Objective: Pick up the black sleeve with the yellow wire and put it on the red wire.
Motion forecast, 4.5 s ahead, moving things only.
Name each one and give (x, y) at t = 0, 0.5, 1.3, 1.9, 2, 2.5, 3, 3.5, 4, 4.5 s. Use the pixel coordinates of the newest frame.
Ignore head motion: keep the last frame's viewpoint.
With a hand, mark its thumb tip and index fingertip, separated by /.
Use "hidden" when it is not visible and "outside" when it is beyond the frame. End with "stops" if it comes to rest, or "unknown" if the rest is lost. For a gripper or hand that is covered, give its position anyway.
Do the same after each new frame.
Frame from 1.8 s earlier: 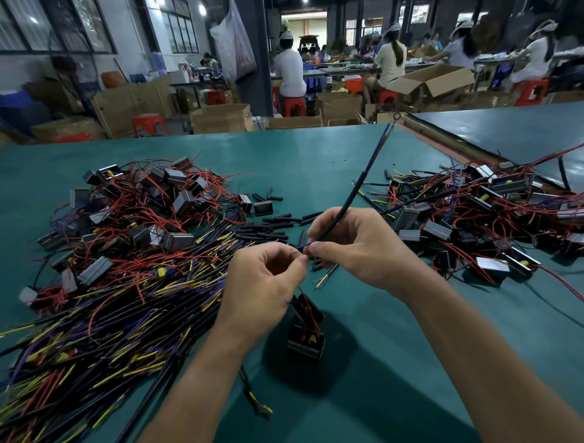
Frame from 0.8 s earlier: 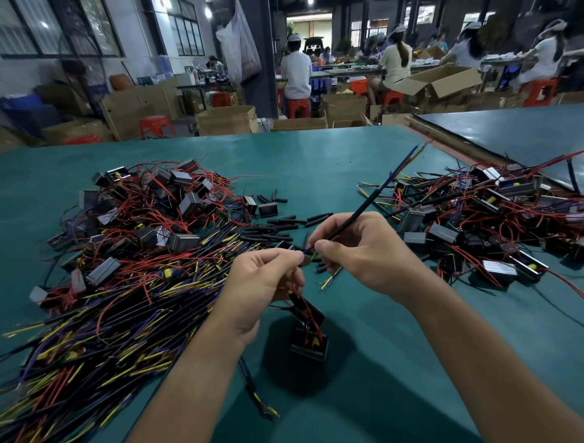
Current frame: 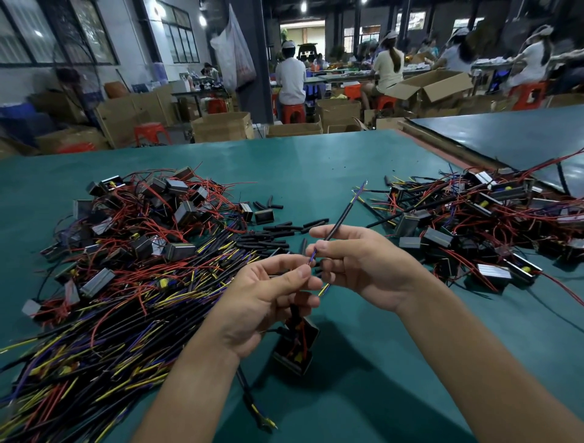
black sleeved cable with yellow and purple wires: (340, 221) (344, 215) (349, 216) (365, 203) (367, 203) (351, 192) (351, 193) (347, 201) (339, 200) (336, 204)
pair of metal-cased modules with red wires: (297, 345) (295, 345) (294, 348) (300, 341) (304, 337) stops
left hand: (311, 275)/(314, 268) (312, 270)/(317, 264) (303, 262)/(315, 267) (297, 285)/(289, 290) (308, 318)/(299, 306) (307, 274)/(301, 269) (310, 269)/(315, 266) (315, 270)/(315, 266) (313, 270)/(307, 273) (309, 269)/(314, 271)
right hand: (311, 245)/(308, 234) (311, 259)/(309, 228) (311, 255)/(309, 232) (321, 236)/(327, 216) (324, 231)/(332, 213) (317, 240)/(322, 222) (313, 246)/(319, 230) (312, 253)/(316, 248) (315, 254)/(313, 256) (319, 254)/(312, 262)

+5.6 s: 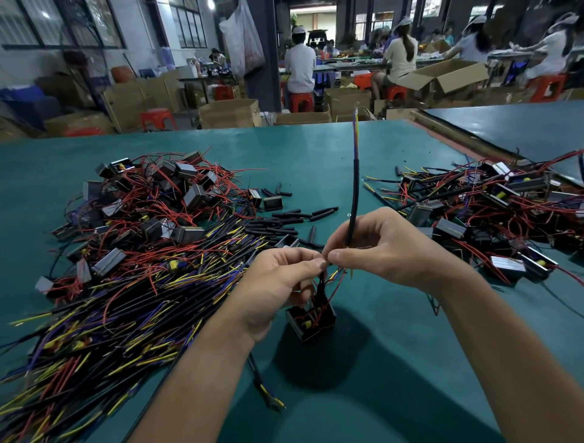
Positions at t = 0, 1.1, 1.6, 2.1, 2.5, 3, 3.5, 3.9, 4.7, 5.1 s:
black sleeved cable with yellow and purple wires: (355, 192) (345, 191) (346, 191) (345, 191) (350, 191) (347, 191) (348, 186) (348, 182) (342, 179) (336, 179)
pair of metal-cased modules with red wires: (311, 319) (311, 321) (307, 321) (308, 320) (310, 321) (309, 321) (307, 321) (309, 321) (323, 321) (317, 314)
left hand: (324, 265)/(327, 267) (325, 262)/(320, 270) (326, 260)/(329, 267) (323, 257)/(324, 255) (324, 252)/(327, 250) (322, 254)/(325, 256) (318, 255)/(322, 247) (316, 251)/(324, 250) (335, 288)/(327, 284) (331, 265)/(332, 264)
right hand: (328, 257)/(329, 259) (326, 250)/(328, 260) (326, 251)/(328, 262) (326, 250)/(326, 258) (325, 245)/(328, 254) (326, 241)/(327, 248) (323, 235)/(325, 242) (324, 234)/(325, 240) (333, 235)/(330, 232) (326, 240)/(328, 234)

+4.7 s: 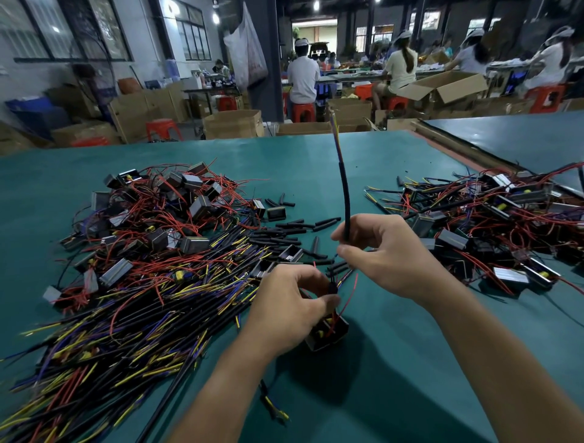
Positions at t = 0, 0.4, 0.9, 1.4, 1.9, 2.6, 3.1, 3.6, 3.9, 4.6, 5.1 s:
black sleeved cable with yellow and purple wires: (346, 192) (339, 192) (342, 191) (315, 196) (260, 211) (252, 209) (255, 209) (252, 213) (251, 213) (255, 215) (257, 215)
pair of metal-cased modules with red wires: (328, 332) (322, 325) (324, 323) (324, 323) (319, 328) (318, 331) (315, 334) (322, 326) (325, 324) stops
left hand: (339, 299)/(331, 295) (335, 276)/(336, 275) (334, 271)/(337, 261) (333, 259)/(339, 253) (305, 243)/(305, 255) (293, 244)/(297, 248) (295, 247)/(300, 248) (293, 244)/(298, 250) (296, 245)/(301, 252) (299, 245)/(306, 251) (302, 246)/(306, 247)
right hand: (337, 246)/(334, 244) (330, 251)/(332, 246) (332, 244)/(334, 250) (321, 247)/(315, 247) (319, 298)/(317, 296) (316, 303)/(315, 300) (320, 298)/(309, 287) (314, 290)/(308, 273) (312, 275)/(316, 258) (314, 271)/(329, 249) (311, 272)/(325, 259)

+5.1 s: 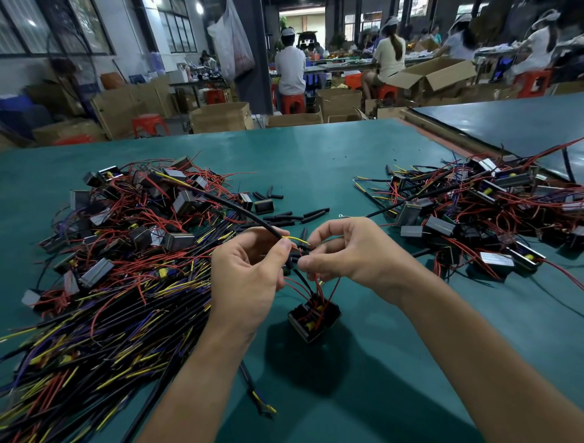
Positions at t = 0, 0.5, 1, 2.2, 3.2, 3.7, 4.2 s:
black sleeved cable with yellow and purple wires: (237, 208) (249, 207) (247, 200) (236, 210) (227, 211) (228, 212) (231, 212)
left hand: (286, 239)/(289, 239) (294, 242)/(298, 241) (297, 242)/(299, 239) (287, 238)/(287, 238) (274, 230)/(280, 250) (279, 230)/(281, 254) (277, 230)/(279, 257)
right hand: (295, 265)/(309, 251) (298, 273)/(305, 248) (299, 265)/(306, 241) (308, 261)/(306, 261) (293, 257)/(292, 248) (296, 254)/(299, 250) (297, 250)/(294, 250)

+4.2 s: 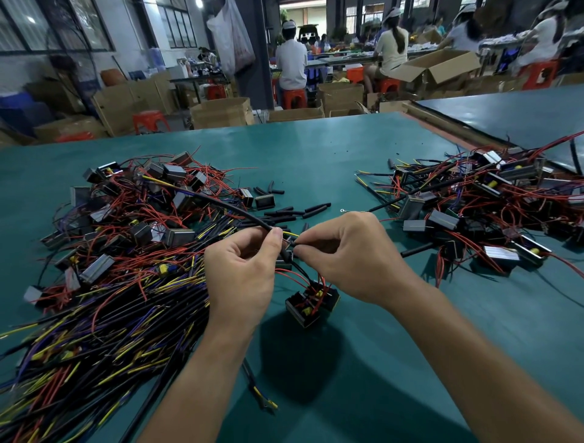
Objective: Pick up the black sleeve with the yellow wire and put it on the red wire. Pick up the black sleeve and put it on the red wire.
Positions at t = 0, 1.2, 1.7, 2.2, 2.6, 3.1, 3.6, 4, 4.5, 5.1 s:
black sleeved cable with yellow and purple wires: (230, 207) (231, 208) (223, 220) (226, 211) (236, 210) (232, 219) (339, 146) (436, 146) (543, 147) (543, 147)
pair of metal-cased modules with red wires: (312, 304) (312, 305) (313, 305) (311, 305) (311, 306) (311, 304) (354, 244) hidden hidden hidden
left hand: (276, 225)/(279, 252) (282, 229)/(286, 239) (273, 222)/(282, 252) (272, 224)/(284, 243) (282, 225)/(286, 247) (283, 226)/(284, 249) (290, 264)/(288, 254) (282, 288)/(301, 271) (276, 283)/(303, 277) (274, 291)/(294, 281)
right hand: (297, 245)/(294, 245) (294, 240)/(288, 236) (301, 225)/(304, 228) (310, 235)/(306, 247) (295, 246)/(298, 229) (300, 273)/(302, 273) (352, 186)/(352, 202) (443, 163)/(452, 151) (398, 187)/(404, 157) (345, 226)/(359, 249)

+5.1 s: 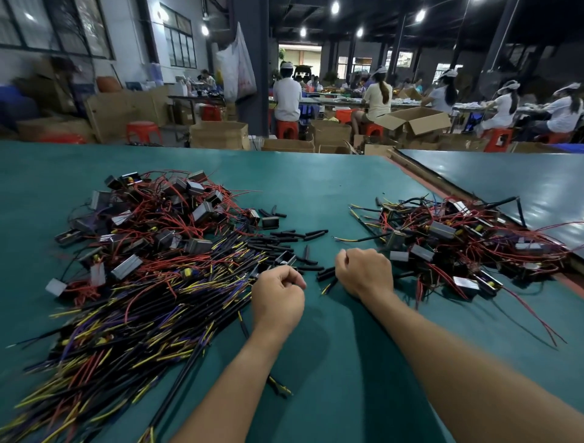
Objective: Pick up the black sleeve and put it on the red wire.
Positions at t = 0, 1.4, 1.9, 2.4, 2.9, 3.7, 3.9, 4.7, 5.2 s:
single metal-cased module with red wires: hidden hidden (221, 199) (233, 177) (289, 147) (310, 333) (317, 321) (314, 322) (311, 317)
left hand: (285, 299)/(304, 292) (199, 215)/(204, 212) (241, 201)/(221, 194) (226, 180)/(229, 182) (277, 153)/(292, 156) (282, 245)/(282, 245) (303, 262)/(297, 253) (304, 275)/(316, 266) (306, 265)/(313, 262)
right hand: (343, 251)/(353, 271) (346, 255)/(359, 274) (345, 256)/(361, 274) (345, 256)/(362, 274) (325, 260)/(324, 249) (301, 292)/(308, 302) (311, 280)/(313, 291) (324, 277)/(318, 271) (320, 267)/(313, 263)

